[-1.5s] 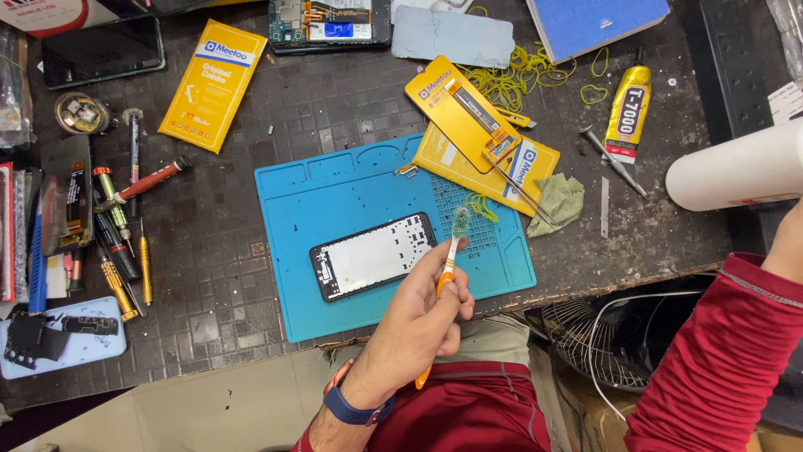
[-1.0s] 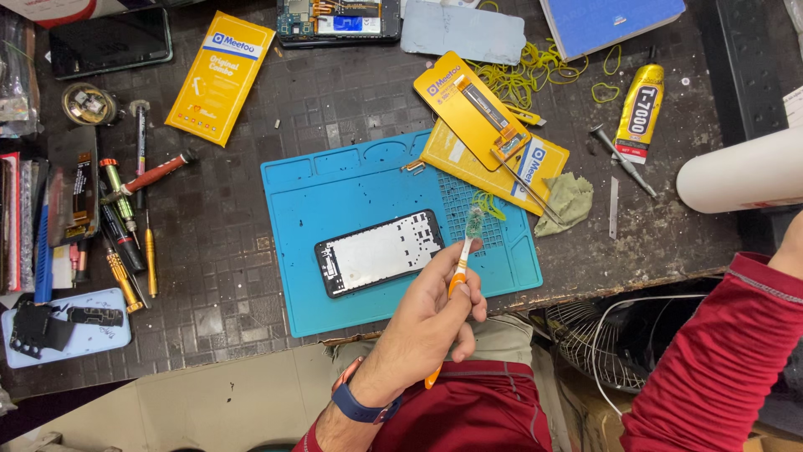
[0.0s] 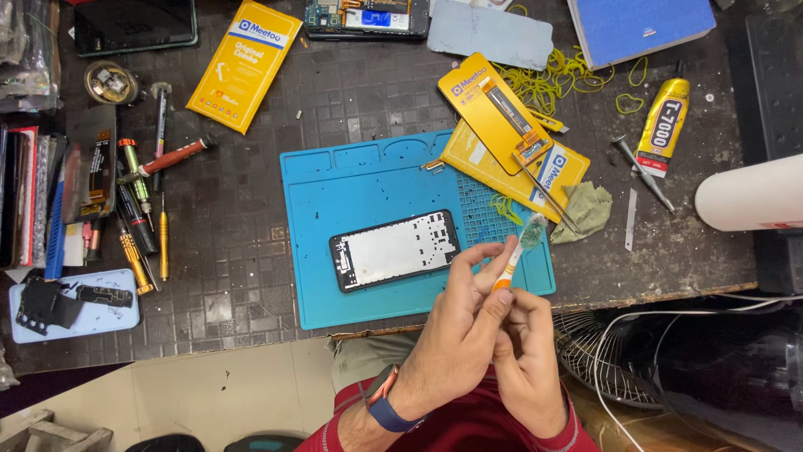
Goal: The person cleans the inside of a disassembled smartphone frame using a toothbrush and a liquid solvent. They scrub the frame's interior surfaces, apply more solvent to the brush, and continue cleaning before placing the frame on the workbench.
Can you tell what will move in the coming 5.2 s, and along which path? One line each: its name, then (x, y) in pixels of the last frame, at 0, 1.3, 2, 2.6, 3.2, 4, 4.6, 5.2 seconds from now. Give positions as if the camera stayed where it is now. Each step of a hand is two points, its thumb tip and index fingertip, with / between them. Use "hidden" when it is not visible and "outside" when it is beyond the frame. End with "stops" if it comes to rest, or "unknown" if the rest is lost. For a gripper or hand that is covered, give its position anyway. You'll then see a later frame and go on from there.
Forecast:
orange and white toothbrush: (501, 289) (499, 272) (495, 267) (497, 273) (493, 283) (507, 296) (514, 317) (534, 299)
left hand: (502, 292)/(502, 245) (447, 272)/(439, 203) (448, 272)/(439, 202) (449, 274)/(440, 204) (450, 276)/(438, 205) (451, 273)/(439, 203) stops
right hand: (494, 327)/(506, 293) (506, 307)/(483, 250) (499, 304)/(481, 249) (497, 307)/(480, 247) (491, 311)/(477, 250) (506, 327)/(485, 258) (518, 351)/(490, 283) (525, 307)/(539, 266)

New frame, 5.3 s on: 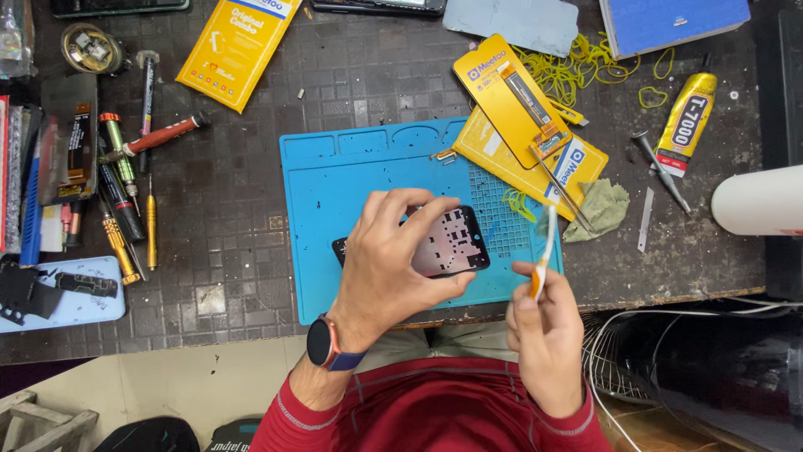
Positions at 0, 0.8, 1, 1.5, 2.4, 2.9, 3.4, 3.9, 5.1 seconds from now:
black and silver smartphone frame: (415, 250) (441, 343) (449, 344) (464, 300) (422, 260) (432, 246) (412, 214) (389, 215) (405, 226)
orange and white toothbrush: (536, 286) (596, 329) (593, 323) (568, 259) (487, 297) (502, 299) (543, 353) (505, 354) (506, 352)
left hand: (463, 274)/(452, 203) (518, 356)/(463, 273) (517, 374)/(458, 264) (468, 296)/(484, 279) (426, 256)/(428, 250) (442, 247)/(426, 209) (423, 217)/(427, 197) (394, 200)/(409, 188) (312, 233)/(431, 188)
right hand: (521, 294)/(524, 261) (549, 338)/(549, 337) (548, 324)/(551, 330) (552, 281)/(578, 250) (488, 307)/(479, 260) (501, 317)/(492, 261) (527, 352)/(535, 311) (493, 349)/(495, 320) (483, 356)/(478, 320)

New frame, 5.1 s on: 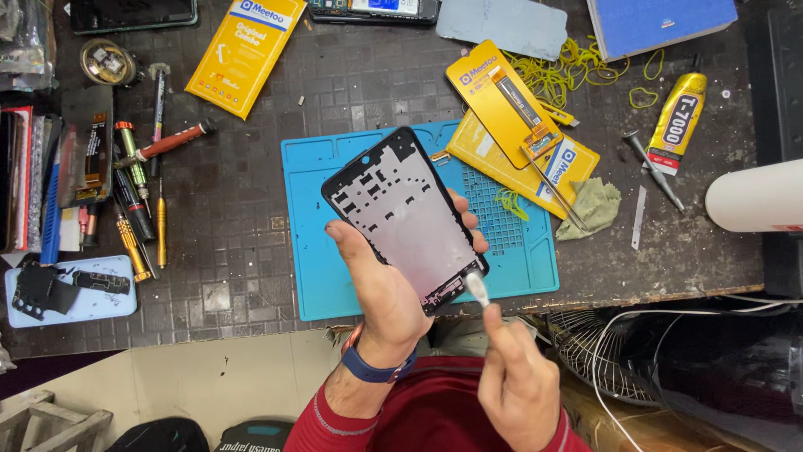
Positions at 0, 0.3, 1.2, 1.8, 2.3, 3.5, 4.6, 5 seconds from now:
black and silver smartphone frame: (405, 221) (395, 222) (406, 221) (401, 227) (418, 217) (467, 206) (399, 227) (396, 235)
orange and white toothbrush: (507, 347) (501, 349) (479, 340) (477, 339) (478, 326) (550, 222) (506, 308) (500, 332)
left hand: (318, 227)/(430, 186) (307, 229)/(431, 192) (327, 224)/(438, 165) (312, 237)/(431, 157) (338, 217)/(442, 158) (323, 244)/(424, 169) (325, 206)/(437, 181) (329, 207)/(434, 193)
right hand: (485, 352)/(479, 314) (488, 349)/(479, 308) (467, 349)/(449, 305) (466, 349)/(446, 300) (474, 345)/(448, 291) (521, 227)/(516, 249) (505, 320)/(482, 264) (498, 350)/(475, 285)

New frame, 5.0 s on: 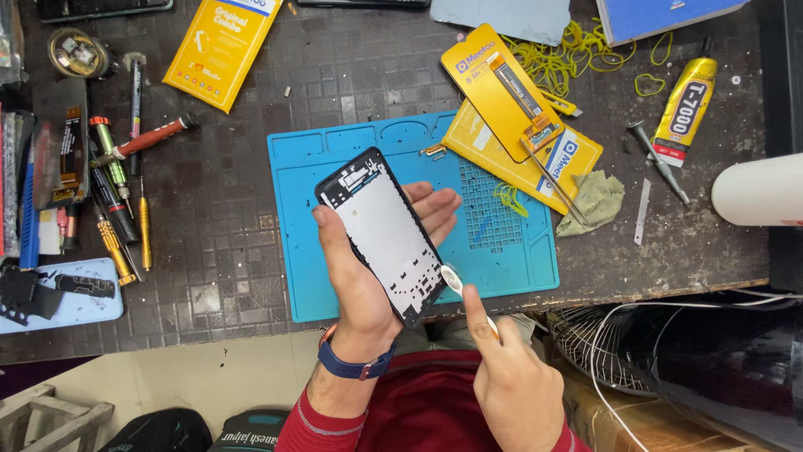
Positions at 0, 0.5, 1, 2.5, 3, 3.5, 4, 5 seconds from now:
black and silver smartphone frame: (383, 236) (386, 238) (384, 255) (382, 240) (390, 246) (388, 243) (401, 255) (386, 249)
orange and white toothbrush: (493, 330) (494, 326) (534, 362) (529, 332) (563, 352) (535, 334) (522, 317) (515, 394)
left hand: (309, 209)/(423, 189) (313, 216)/(426, 195) (288, 224)/(423, 206) (286, 226)/(408, 196) (295, 218)/(410, 199) (299, 229)/(416, 198) (311, 234)/(425, 213) (279, 247)/(410, 217)
right hand: (491, 348)/(467, 284) (496, 346)/(469, 271) (530, 369)/(520, 310) (512, 346)/(501, 304) (558, 356)/(568, 318) (533, 355)/(504, 305) (520, 335)/(499, 292) (498, 393)/(485, 360)

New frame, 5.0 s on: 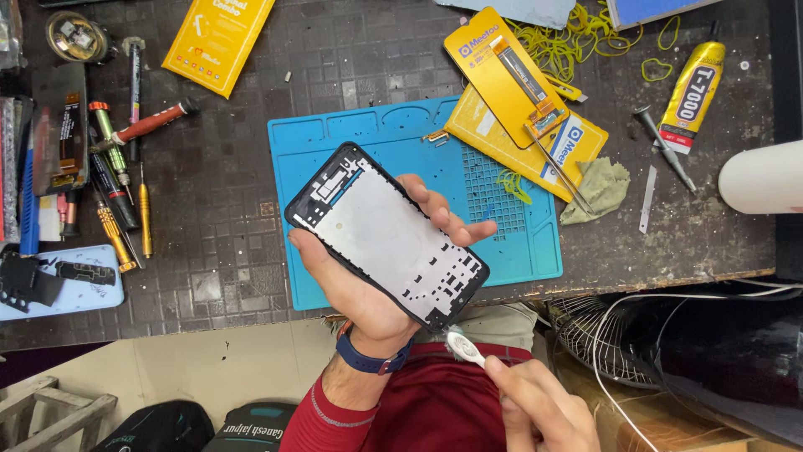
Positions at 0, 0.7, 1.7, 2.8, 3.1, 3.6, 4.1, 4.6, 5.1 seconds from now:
black and silver smartphone frame: (386, 237) (372, 232) (359, 239) (434, 293) (449, 308) (457, 308) (449, 299) (453, 303) (444, 301)
orange and white toothbrush: (518, 384) (486, 370) (487, 371) (563, 328) (608, 299) (505, 233) (487, 221) (506, 233) (626, 227)
left hand: (279, 236)/(411, 205) (268, 253)/(394, 204) (243, 284)/(389, 217) (350, 218)/(505, 258) (383, 226)/(509, 282) (424, 239)/(514, 263) (428, 226)/(492, 270) (436, 232)/(494, 281) (406, 214)/(496, 297)
right hand: (501, 384)/(487, 350) (482, 379)/(461, 336) (478, 377)/(463, 337) (560, 338)/(577, 300) (585, 298)/(597, 270) (476, 238)/(484, 212) (467, 227)/(476, 210) (476, 228)/(492, 215) (600, 216)/(590, 236)

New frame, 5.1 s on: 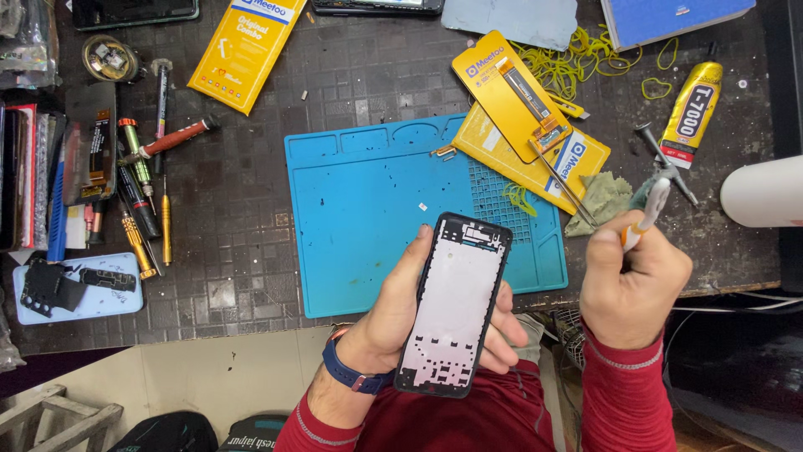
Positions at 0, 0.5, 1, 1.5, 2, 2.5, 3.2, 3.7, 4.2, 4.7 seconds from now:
black and silver smartphone frame: (454, 306) (446, 319) (450, 323) (362, 266) (333, 247) (291, 247) (324, 253) (383, 266) (419, 295) (424, 292)
orange and white toothbrush: (631, 237) (649, 240) (636, 280) (628, 275) (625, 275) (609, 262) (572, 230) (514, 283) (487, 267) (533, 235)
left hand: (419, 223)/(505, 303) (412, 228)/(489, 331) (417, 232)/(506, 332) (301, 212)/(401, 226) (245, 222)/(369, 199) (193, 251)/(296, 200) (246, 257)/(344, 199) (312, 219)/(423, 209) (375, 230)/(461, 240) (385, 226)/(466, 236)
right hand: (605, 227)/(596, 246) (626, 242)/(609, 239) (603, 269)/(605, 251) (601, 272)/(603, 252) (599, 277)/(599, 261) (593, 274)/(601, 248) (579, 247)/(580, 227) (535, 291)/(520, 270) (528, 270)/(491, 250) (562, 273)/(521, 246)

